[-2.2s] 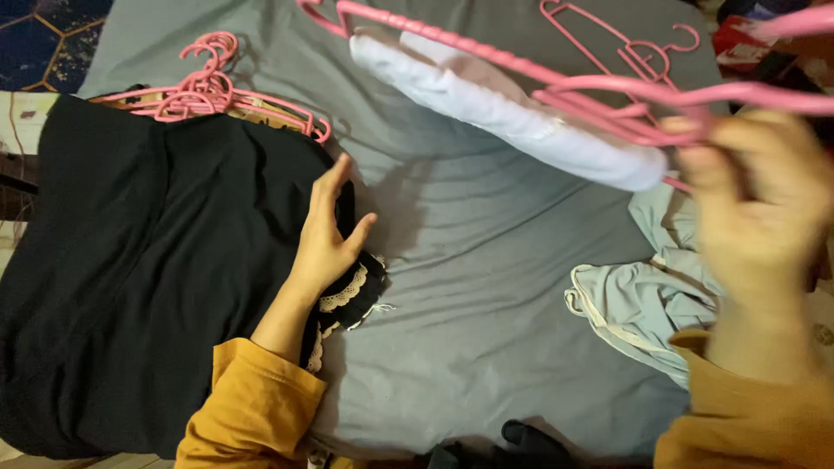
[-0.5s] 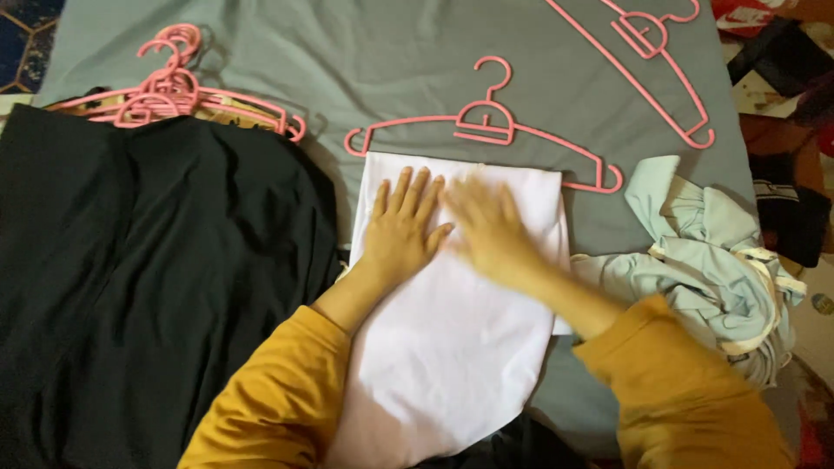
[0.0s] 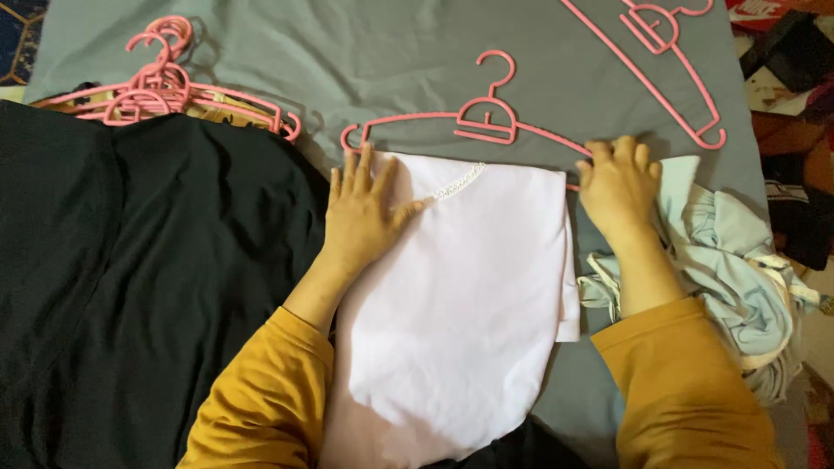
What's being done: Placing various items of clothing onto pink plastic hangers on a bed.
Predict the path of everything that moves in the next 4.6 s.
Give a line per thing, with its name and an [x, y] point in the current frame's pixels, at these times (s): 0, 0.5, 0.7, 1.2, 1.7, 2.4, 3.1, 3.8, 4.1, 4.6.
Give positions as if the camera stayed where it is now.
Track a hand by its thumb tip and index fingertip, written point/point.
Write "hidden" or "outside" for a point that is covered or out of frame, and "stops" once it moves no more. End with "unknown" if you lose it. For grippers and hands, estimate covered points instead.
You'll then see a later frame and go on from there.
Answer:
pink plastic hanger: [485, 124] [456, 127] [459, 120] [454, 130] [454, 130] [453, 116] [457, 122] [458, 119] [442, 124] [442, 124]
left hand: [419, 207]/[387, 155] [335, 154]/[318, 119] [339, 162]/[333, 125] [448, 243]/[435, 184] [462, 260]/[441, 188] [358, 166]/[331, 122] [338, 144]/[333, 145] [329, 150]/[336, 138] [359, 176]/[364, 148] [459, 267]/[443, 191]
right hand: [578, 164]/[590, 146] [583, 146]/[582, 140] [572, 146]/[571, 135] [450, 260]/[461, 198] [448, 258]/[460, 194] [581, 158]/[582, 154] [532, 180]/[544, 153] [457, 258]/[443, 206] [457, 259]/[443, 207] [455, 250]/[455, 187]

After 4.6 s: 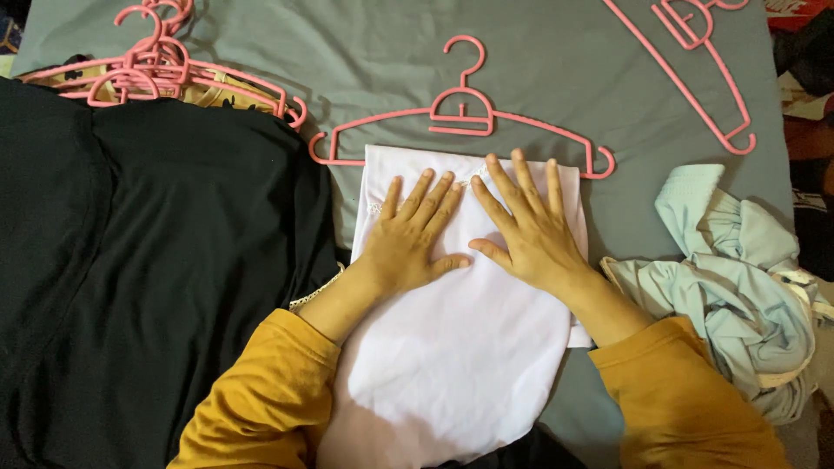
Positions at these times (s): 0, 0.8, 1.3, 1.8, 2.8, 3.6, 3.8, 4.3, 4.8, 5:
left hand: [470, 263]/[457, 184] [465, 260]/[453, 183] [471, 269]/[456, 191] [469, 268]/[457, 195] [449, 274]/[431, 182] [463, 260]/[451, 188] [462, 259]/[452, 187] [462, 260]/[453, 189] [462, 271]/[449, 191] [457, 280]/[448, 197]
right hand: [467, 247]/[471, 181] [459, 259]/[470, 186] [460, 259]/[468, 190] [463, 258]/[466, 192] [513, 221]/[527, 168] [551, 283]/[583, 222] [540, 373]/[538, 316] [551, 415]/[534, 405] [587, 381]/[563, 372] [587, 314]/[572, 292]

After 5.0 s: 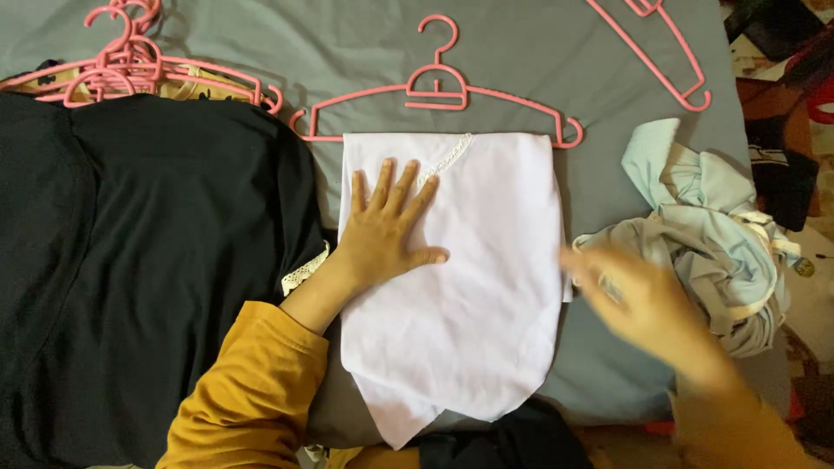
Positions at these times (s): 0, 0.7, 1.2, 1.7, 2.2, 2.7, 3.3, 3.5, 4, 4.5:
left hand: [447, 258]/[432, 177] [447, 260]/[433, 179] [447, 260]/[433, 179] [447, 260]/[432, 179] [434, 234]/[404, 157] [450, 251]/[431, 176] stops
right hand: [573, 278]/[558, 259] [539, 187]/[549, 147] [544, 152]/[561, 115] [561, 139]/[590, 103] [472, 219]/[495, 155] [468, 238]/[472, 176] [465, 249]/[460, 189] stops

